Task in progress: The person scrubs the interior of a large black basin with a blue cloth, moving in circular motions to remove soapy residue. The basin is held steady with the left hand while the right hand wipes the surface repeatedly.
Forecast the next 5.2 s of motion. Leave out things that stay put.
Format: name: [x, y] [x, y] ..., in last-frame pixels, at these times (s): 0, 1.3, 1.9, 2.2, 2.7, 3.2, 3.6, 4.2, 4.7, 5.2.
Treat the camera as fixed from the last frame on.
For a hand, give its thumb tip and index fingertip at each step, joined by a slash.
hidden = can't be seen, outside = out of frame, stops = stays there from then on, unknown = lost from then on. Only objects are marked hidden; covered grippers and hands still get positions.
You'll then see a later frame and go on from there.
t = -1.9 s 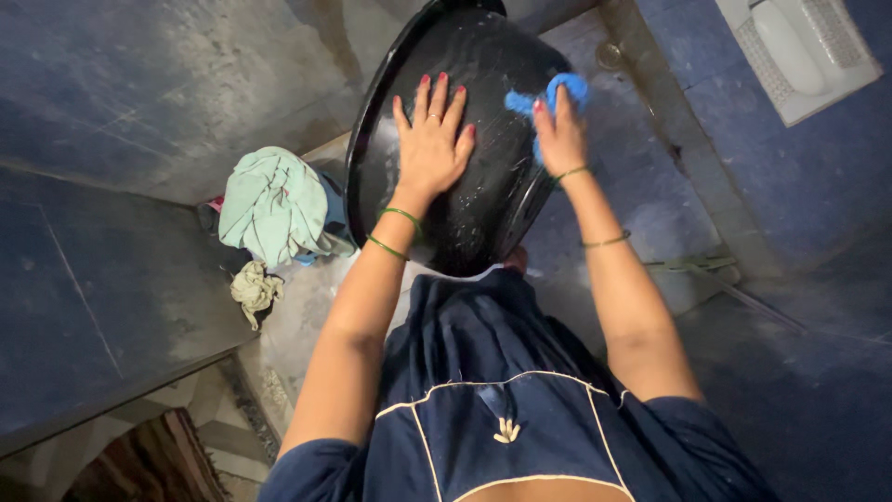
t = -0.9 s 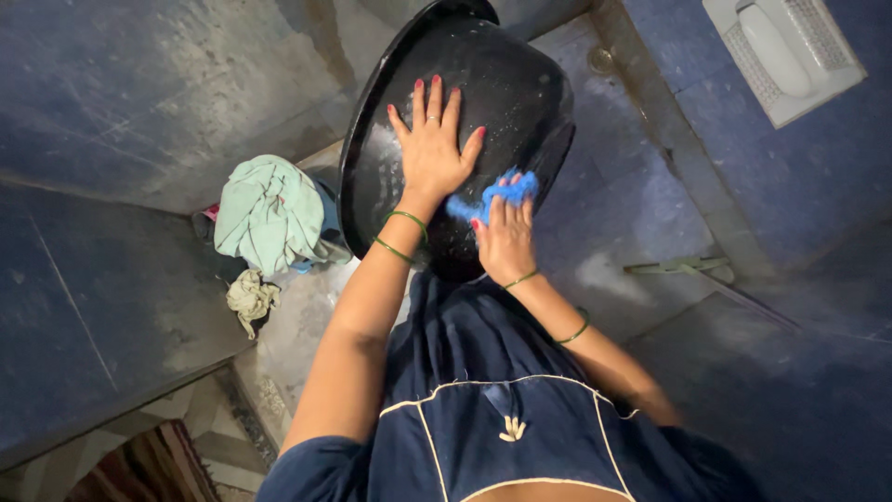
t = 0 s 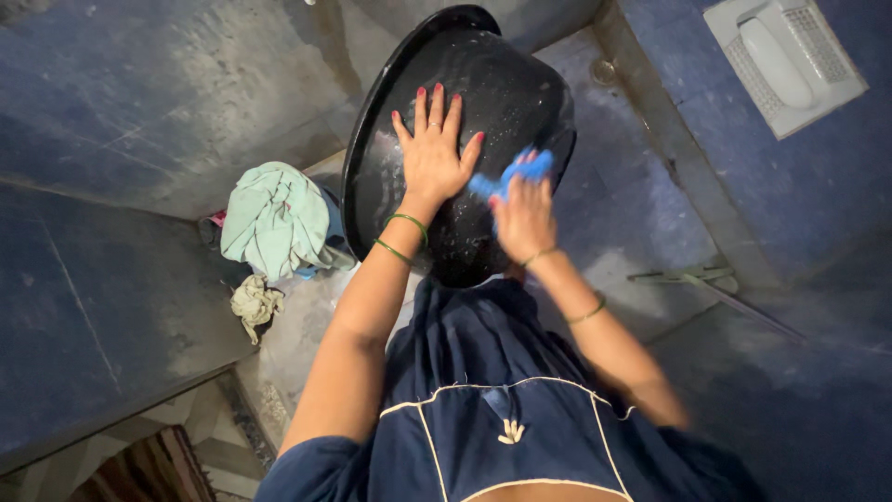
large black basin: [459, 145] [459, 150] [458, 154] [461, 156] [468, 157] [488, 149] [479, 157] [484, 169] [499, 172] [501, 169]
blue scrubbing cloth: [516, 174] [498, 185] [542, 106] [496, 153] [496, 166] [522, 142] [480, 152] [501, 83] [464, 142] [467, 148]
left hand: [481, 138]/[456, 97] [475, 140]/[461, 104] [465, 137]/[459, 104] [455, 136]/[451, 112] [410, 71]/[398, 87] [404, 182]/[398, 196] [426, 136]/[412, 147] [433, 113]/[430, 115] [451, 113]/[447, 131] [454, 114]/[452, 130]
right hand: [496, 200]/[519, 166] [474, 217]/[487, 176] [522, 129]/[537, 104] [472, 187]/[480, 160] [480, 199]/[486, 172] [501, 175]/[510, 147] [467, 191]/[470, 164] [479, 108]/[493, 75] [451, 186]/[455, 159] [450, 194]/[456, 164]

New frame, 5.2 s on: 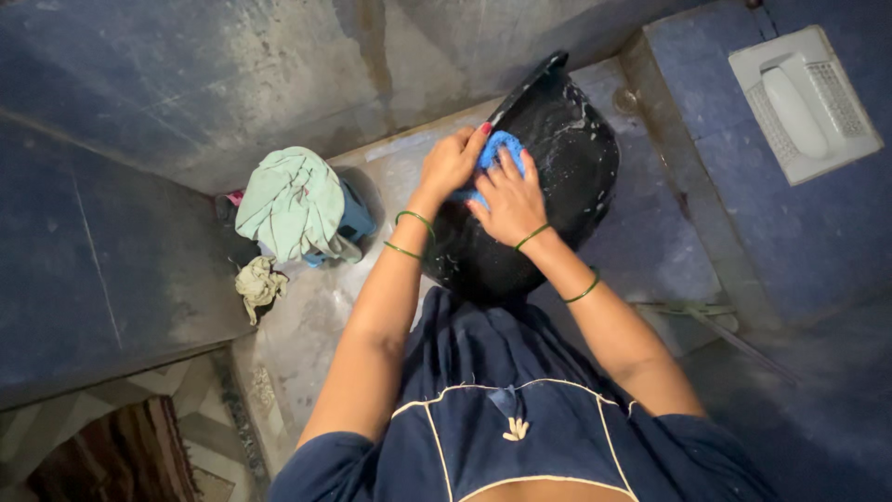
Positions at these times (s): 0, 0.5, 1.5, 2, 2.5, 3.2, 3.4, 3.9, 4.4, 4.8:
large black basin: [523, 187] [527, 202] [512, 181] [491, 174] [492, 176] [504, 180] stops
blue scrubbing cloth: [493, 162] [579, 113] [480, 193] [590, 129] [536, 174] [479, 135] [508, 98] [509, 71] [468, 178] [571, 117]
left hand: [486, 127]/[480, 143] [508, 154]/[489, 165] [467, 126]/[453, 137] [421, 122]/[411, 143] [428, 129]/[418, 144] [447, 136]/[440, 154] [453, 137]/[444, 155] [445, 136]/[437, 153] [450, 137]/[446, 156] [461, 140]/[453, 159]
right hand: [470, 205]/[480, 176] [556, 124]/[574, 107] [456, 233]/[462, 202] [571, 137]/[592, 122] [506, 207]/[527, 171] [455, 180]/[464, 148] [477, 125]/[493, 89] [477, 99]/[493, 70] [446, 227]/[451, 191] [543, 134]/[564, 108]

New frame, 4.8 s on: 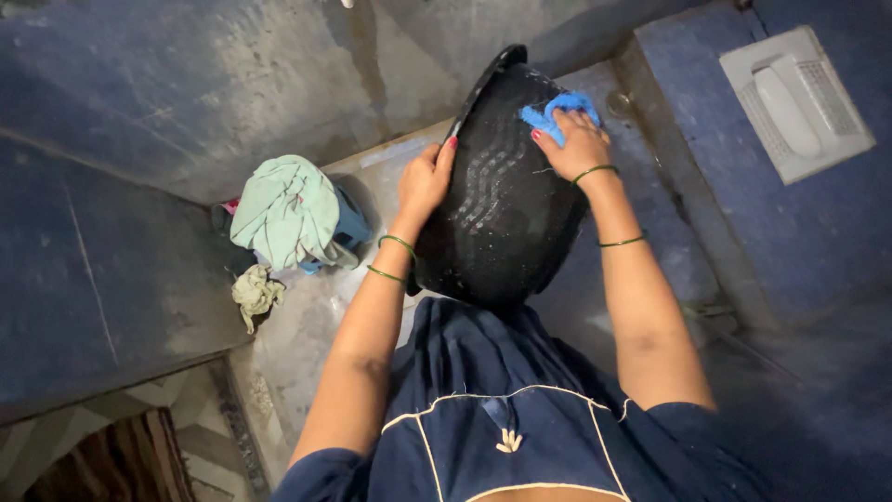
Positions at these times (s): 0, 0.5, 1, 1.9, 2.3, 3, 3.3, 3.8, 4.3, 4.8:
blue scrubbing cloth: [562, 114] [483, 185] [496, 163] [499, 191] [534, 149] [507, 156] [560, 133] [503, 144] [463, 162] [510, 142]
left hand: [452, 142]/[444, 161] [441, 138]/[436, 157] [448, 138]/[440, 156] [438, 131]/[429, 150] [443, 136]/[435, 151] [446, 133]/[437, 150] [443, 135]/[435, 151] [420, 140]/[414, 162] [432, 152]/[421, 166] [416, 196]/[405, 202]
right hand: [534, 133]/[555, 106] [465, 229]/[474, 196] [470, 206]/[485, 172] [477, 230]/[489, 197] [507, 181]/[526, 149] [485, 193]/[498, 157] [530, 154]/[551, 123] [482, 184]/[493, 148] [442, 209]/[447, 174] [482, 176]/[497, 139]

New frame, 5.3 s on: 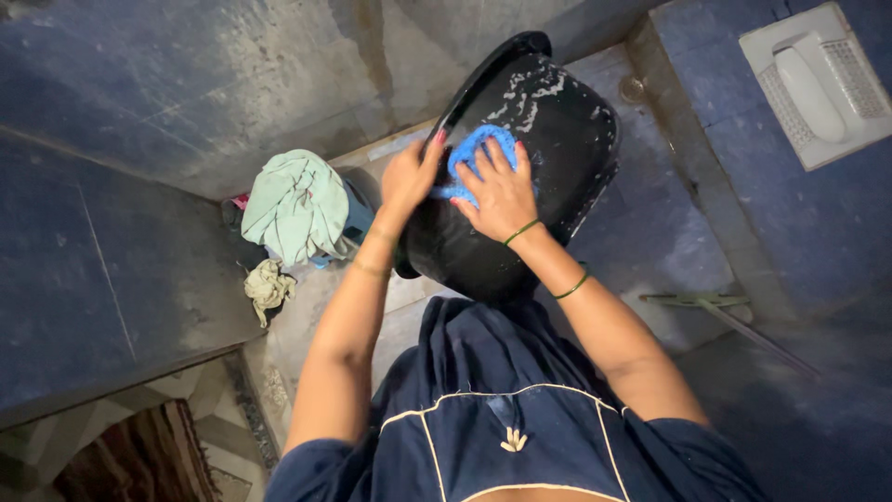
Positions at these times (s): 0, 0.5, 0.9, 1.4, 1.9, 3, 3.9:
blue scrubbing cloth: [478, 158] [521, 129] [468, 161] [538, 73] [493, 156] [600, 120] [544, 145]
left hand: [440, 140]/[431, 149] [449, 136]/[442, 157] [435, 147]/[431, 167] [442, 157]/[434, 166] [428, 153]/[423, 165] [418, 156]/[413, 164] [391, 168]/[390, 174]
right hand: [455, 201]/[460, 164] [495, 164]/[511, 130] [453, 206]/[459, 165] [511, 95]/[531, 65] [473, 198]/[482, 160] [578, 127]/[608, 109] [516, 168]/[545, 131]

